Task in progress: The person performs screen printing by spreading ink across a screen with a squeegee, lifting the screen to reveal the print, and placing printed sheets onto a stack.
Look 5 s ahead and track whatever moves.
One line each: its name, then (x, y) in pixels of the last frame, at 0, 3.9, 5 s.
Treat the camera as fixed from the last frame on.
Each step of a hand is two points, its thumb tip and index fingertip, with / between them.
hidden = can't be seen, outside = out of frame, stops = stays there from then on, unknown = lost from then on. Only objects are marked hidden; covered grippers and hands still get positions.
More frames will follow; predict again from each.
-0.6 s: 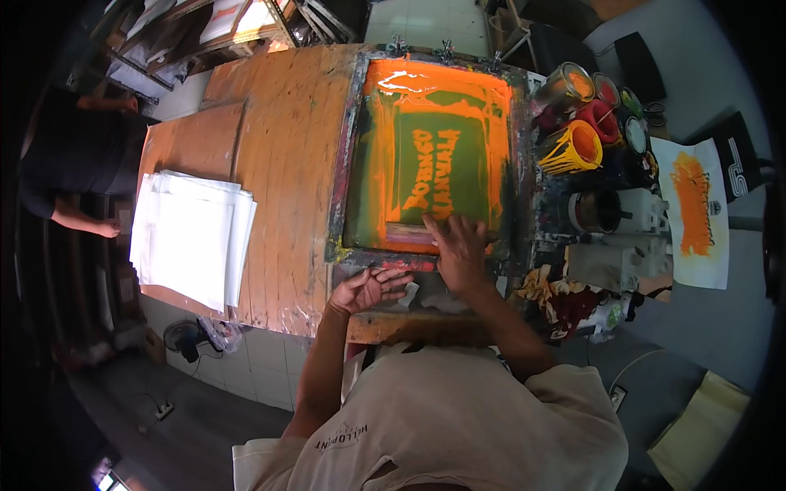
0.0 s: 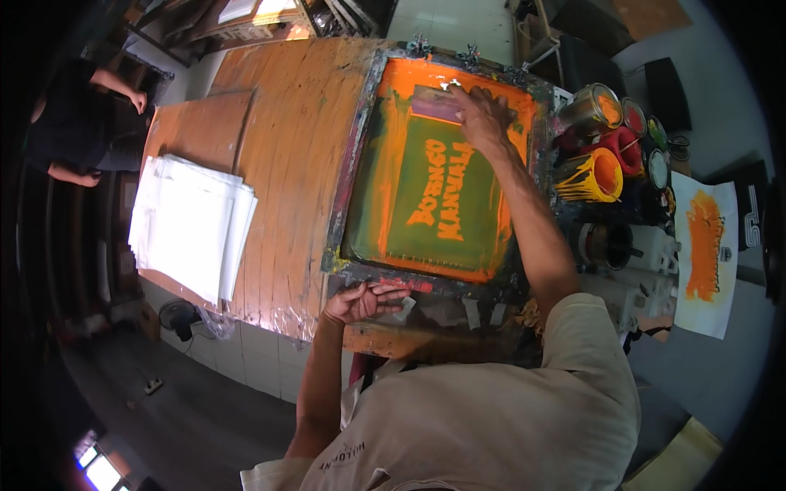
screen printing frame with orange ink: (440, 174) hidden (517, 221)
left hand: (361, 283)/(398, 285) (382, 218)/(383, 216) (427, 350)/(423, 343)

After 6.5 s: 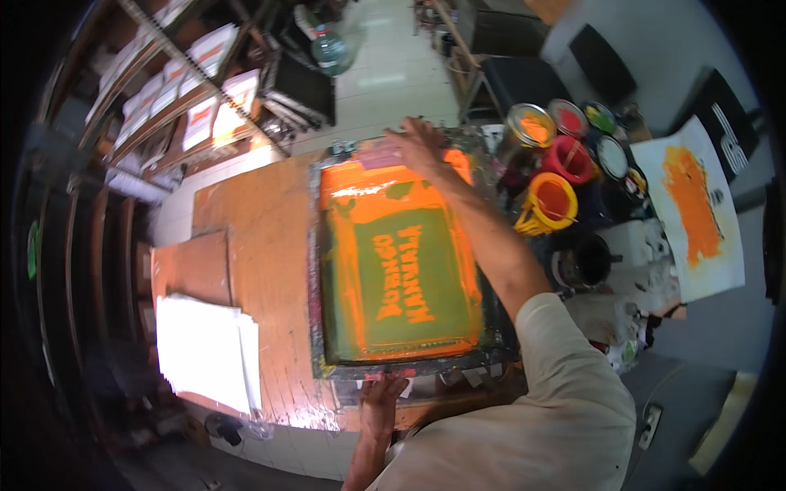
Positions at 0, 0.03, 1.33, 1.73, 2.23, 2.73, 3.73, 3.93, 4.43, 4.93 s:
wooden squeegee: (395, 152) (392, 152) (404, 138) stops
screen printing frame with orange ink: (403, 260) (400, 261) (409, 288) (407, 274) (431, 268) (406, 265) (407, 278) (406, 287) (373, 301) (368, 291)
orange-stained test print sheet: (694, 209) (694, 209) (694, 209) (694, 209) (694, 209) (694, 209) (711, 358) (632, 412) (563, 381) (493, 279)
orange ink-stained rag: hidden hidden (476, 322) (496, 336) (517, 350) (536, 362) stops
left hand: (377, 374)/(387, 373) (377, 375)/(385, 373) (324, 343)/(347, 337) (328, 349)/(347, 338) (329, 347)/(345, 338) (321, 354)/(340, 347) (332, 336)/(356, 332) (331, 331)/(358, 323) (354, 338)/(380, 331) (347, 319)/(372, 309)
right hand: (403, 151)/(389, 131) (402, 148)/(388, 128) (478, 332)/(483, 318) (420, 274)/(418, 256) (408, 268)/(408, 256) (636, 326)/(637, 317) unknown

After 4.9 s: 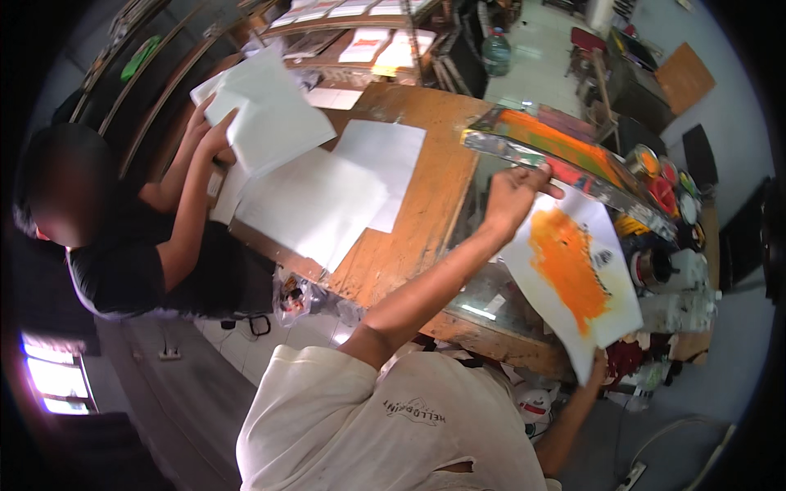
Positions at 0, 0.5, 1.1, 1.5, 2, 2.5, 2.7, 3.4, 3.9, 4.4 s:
wooden squeegee: (567, 122) (567, 122) (567, 122) (559, 128) (551, 136) (552, 144) (542, 134) (543, 168) (544, 248) (546, 239)
screen printing frame with orange ink: (565, 157) (577, 163) (555, 191) (532, 202) (524, 208) (527, 208) (525, 207) (530, 204) (542, 196) (544, 199)
orange-stained test print sheet: (571, 270) (527, 240) (530, 286) stops
left hand: (548, 167)/(550, 181) (532, 158)/(535, 169) (497, 237)/(505, 248) (475, 269)/(487, 279) (477, 279)/(478, 284) (478, 279)/(480, 284) (476, 279)/(478, 285) (480, 277)/(481, 281) (491, 255)/(500, 256) (488, 253)/(498, 259)
right hand: (595, 346)/(592, 338) (514, 307)/(518, 304) (529, 329)/(516, 323) (560, 154)/(558, 126) (552, 142)/(549, 120) (552, 148)/(546, 133) (542, 141)/(536, 128) (544, 179)/(536, 160) (535, 253)/(540, 230) (539, 239)/(541, 214)

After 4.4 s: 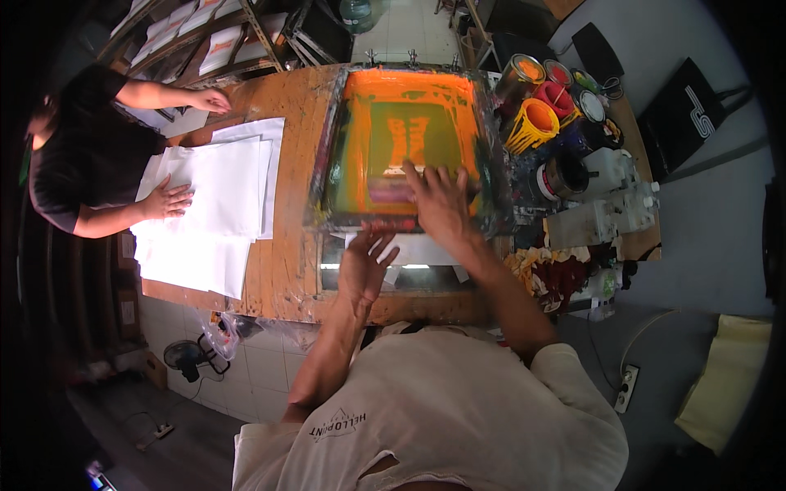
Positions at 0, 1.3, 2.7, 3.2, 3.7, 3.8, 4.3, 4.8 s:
wooden squeegee: (421, 190) (410, 94) (415, 64) stops
screen printing frame with orange ink: (409, 147) (405, 158) (434, 140) (429, 137) (422, 138) (422, 138) (421, 143) (423, 151)
orange-stained test print sheet: (418, 250) (418, 250) (419, 223) (648, 234) (672, 187) (670, 192) stops
orange ink-stained rag: (526, 264) (526, 264) (526, 264) (526, 264) (526, 264) (526, 264) (526, 264) (527, 241)
left hand: (364, 224)/(377, 227) (368, 245)/(378, 251) (333, 178)/(353, 195) (335, 186)/(352, 205) (330, 201)/(342, 219) (332, 199)/(343, 215) (333, 194)/(345, 210) (341, 195)/(354, 200)
right hand: (416, 191)/(408, 164) (411, 103)/(399, 79) (469, 247)/(480, 251) (732, 257)/(732, 254) (710, 234)/(714, 240) (707, 233)/(712, 239) (570, 271)/(581, 257) (530, 234)/(533, 227)

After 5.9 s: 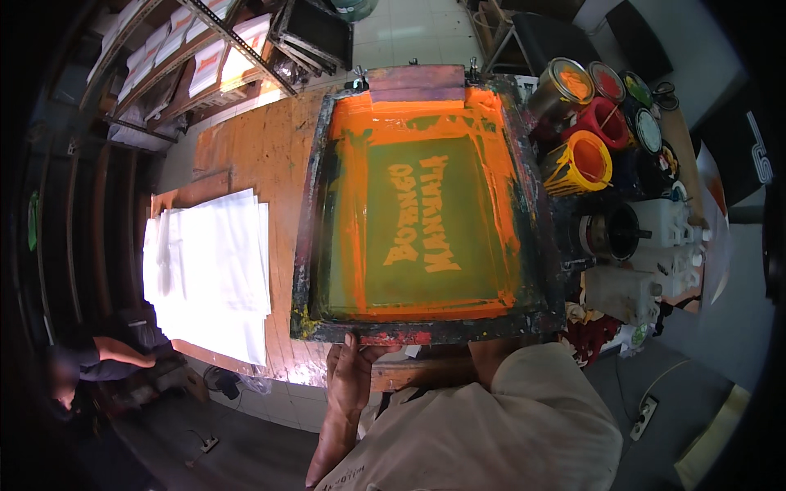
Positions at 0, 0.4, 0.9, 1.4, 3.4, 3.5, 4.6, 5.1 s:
left hand: (345, 336)/(370, 329) (352, 331)/(379, 326) (355, 324)/(378, 322) (352, 327)/(377, 330) (352, 329)/(379, 331) (351, 330)/(378, 332) (339, 335)/(368, 332) (357, 320)/(379, 314)
right hand: (436, 251)/(417, 239) (444, 256)/(420, 245) (474, 269)/(447, 258) (486, 277)/(461, 261) (470, 272)/(456, 254) (469, 271)/(454, 254) (405, 247)/(397, 233) (561, 324)/(564, 307)

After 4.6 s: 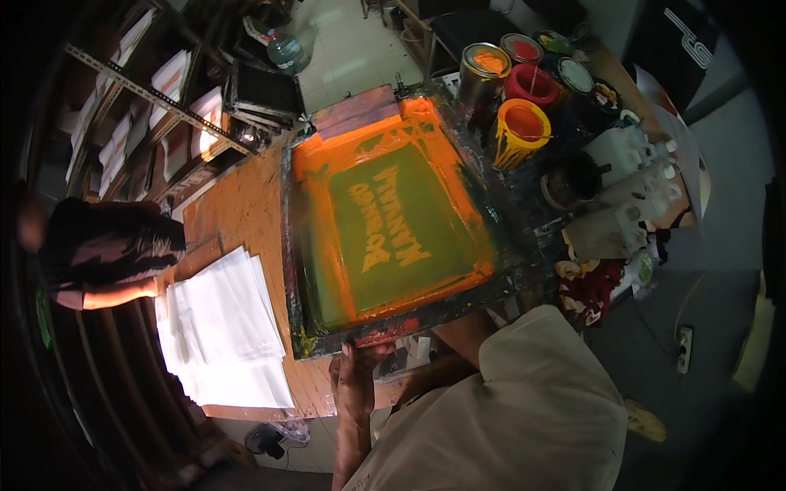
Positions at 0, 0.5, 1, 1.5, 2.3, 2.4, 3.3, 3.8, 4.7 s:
wooden squeegee: (356, 112) (356, 112) (355, 120) (376, 131) (382, 132) (382, 130) (375, 152) (428, 284) (355, 39)
screen printing frame with orange ink: (391, 221) (393, 226) (391, 221) (392, 223) (390, 223) (389, 222) (385, 226) (383, 227) (312, 156)
orange ink-stained rag: hidden (563, 283) (553, 286) (544, 288) stops
blank white sheet: (221, 319) (221, 319) (221, 319) (221, 319) (221, 319) (221, 319) (221, 319) (221, 319) (252, 330)
left hand: (342, 348)/(370, 341) (360, 335)/(381, 326) (380, 336)/(387, 336) (387, 346)/(388, 351) (378, 348)/(385, 353) (377, 347)/(385, 352) (375, 346)/(389, 340) (369, 341)/(383, 337) (317, 324)/(294, 315)
right hand: (389, 262)/(379, 251) (558, 284)/(556, 267) (385, 142)/(361, 116) (383, 137)/(365, 127) (387, 138)/(370, 126) (388, 139)/(370, 127) (379, 158)/(353, 150) (433, 294)/(405, 281) (295, 88)/(333, 38)

